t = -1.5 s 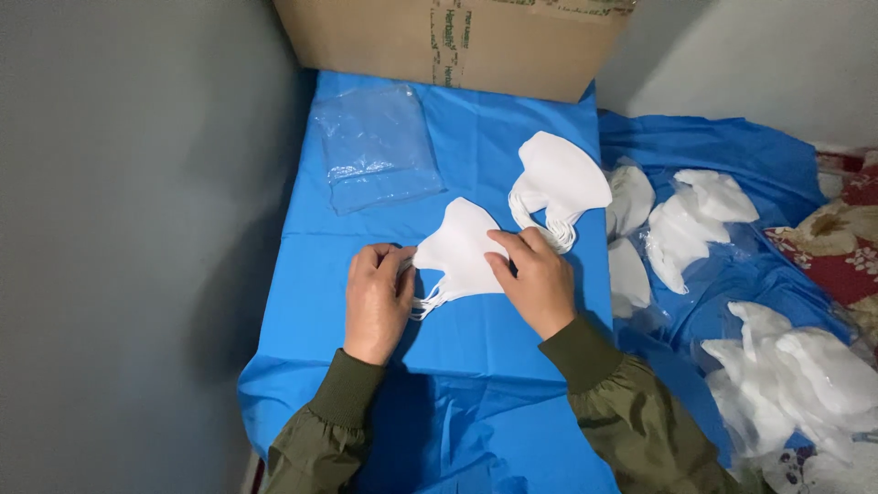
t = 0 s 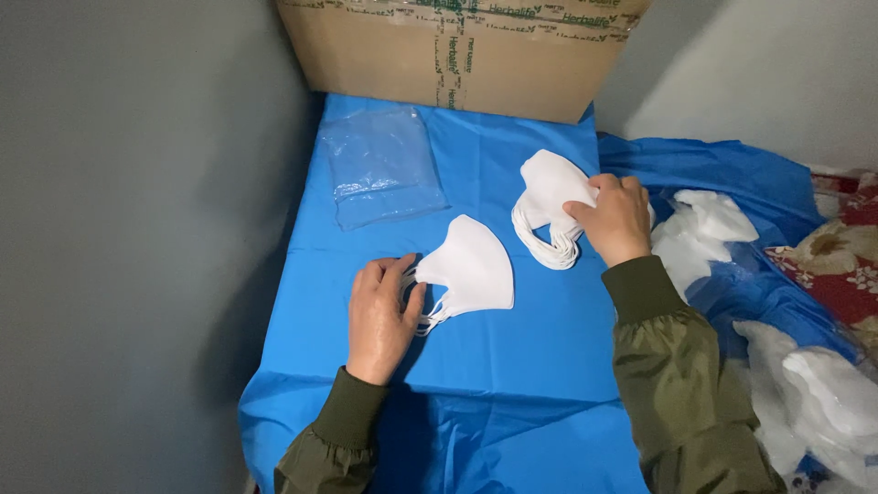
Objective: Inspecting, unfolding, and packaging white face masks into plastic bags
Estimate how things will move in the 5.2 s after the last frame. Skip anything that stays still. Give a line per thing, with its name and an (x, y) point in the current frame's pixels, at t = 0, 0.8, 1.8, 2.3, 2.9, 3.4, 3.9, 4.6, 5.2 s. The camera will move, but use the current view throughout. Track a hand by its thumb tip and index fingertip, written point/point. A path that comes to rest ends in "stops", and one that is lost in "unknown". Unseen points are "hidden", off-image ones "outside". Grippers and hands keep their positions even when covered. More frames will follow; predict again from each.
white face mask: (560, 187) (541, 198) (469, 262) stops
white face mask: hidden (566, 186) (566, 186) (566, 186) (566, 186) (566, 186) (566, 186) (559, 182) (549, 228)
left hand: (419, 282)/(411, 257) (434, 284)/(409, 243) (406, 288)/(406, 261) (421, 281)/(405, 260) (420, 283)/(406, 262) (420, 284)/(407, 263) (418, 284)/(408, 264) (420, 291)/(410, 262) (410, 286)/(394, 248)
right hand: (569, 206)/(594, 184) (556, 230)/(575, 224) (492, 270)/(486, 254) (587, 216)/(585, 201) (577, 207)/(605, 182) (578, 210)/(597, 169) (576, 209)/(598, 176) (576, 215)/(582, 209) (574, 260)/(581, 253)

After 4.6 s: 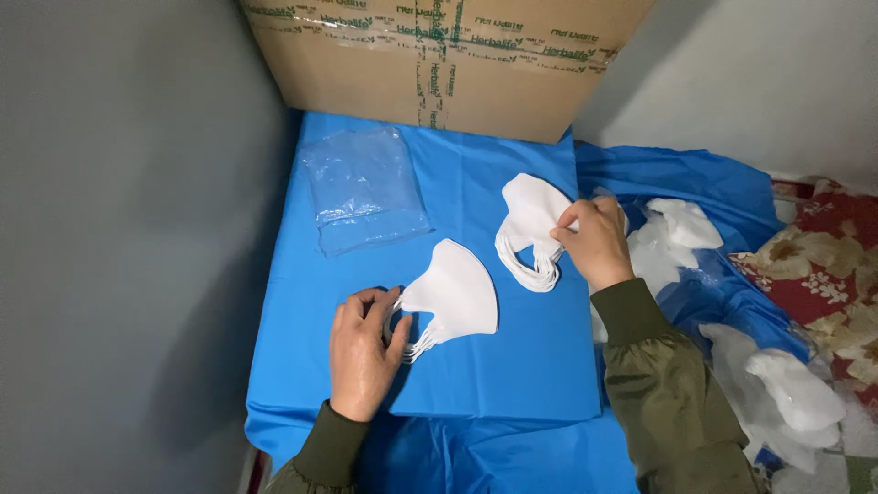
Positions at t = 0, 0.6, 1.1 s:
white face mask: (540, 210) (533, 277) (457, 286)
left hand: (406, 318)/(395, 289) (397, 318)/(380, 277) (397, 320)/(388, 284)
right hand: (555, 233)/(562, 228) (555, 290)/(562, 283) (490, 311)/(477, 293)

